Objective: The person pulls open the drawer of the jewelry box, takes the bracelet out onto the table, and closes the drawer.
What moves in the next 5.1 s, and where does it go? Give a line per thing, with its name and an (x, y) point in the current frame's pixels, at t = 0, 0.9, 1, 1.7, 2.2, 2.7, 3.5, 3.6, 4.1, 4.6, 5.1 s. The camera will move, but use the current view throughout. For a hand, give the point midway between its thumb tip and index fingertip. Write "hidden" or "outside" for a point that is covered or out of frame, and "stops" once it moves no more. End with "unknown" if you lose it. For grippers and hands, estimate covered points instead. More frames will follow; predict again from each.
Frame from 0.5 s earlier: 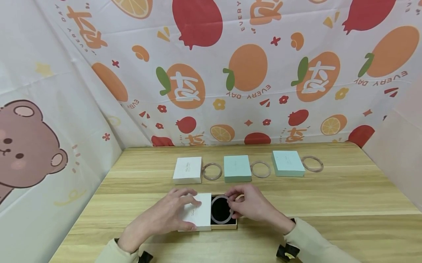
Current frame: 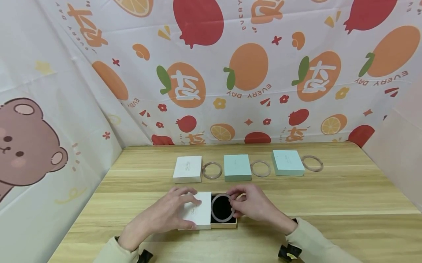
translucent pinkish bangle bracelet: (223, 208) (240, 202) (242, 202) (252, 204) (252, 203) (252, 203) hidden hidden hidden hidden hidden
right hand: (217, 200) (235, 195) (237, 195) (247, 197) (247, 197) (247, 196) (226, 207) stops

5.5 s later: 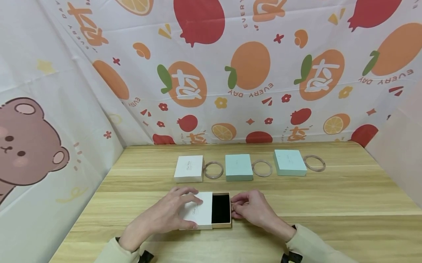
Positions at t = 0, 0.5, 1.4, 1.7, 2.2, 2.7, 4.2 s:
right hand: (221, 206) (220, 206) (214, 206) (214, 206) (212, 206) (210, 206) (201, 207)

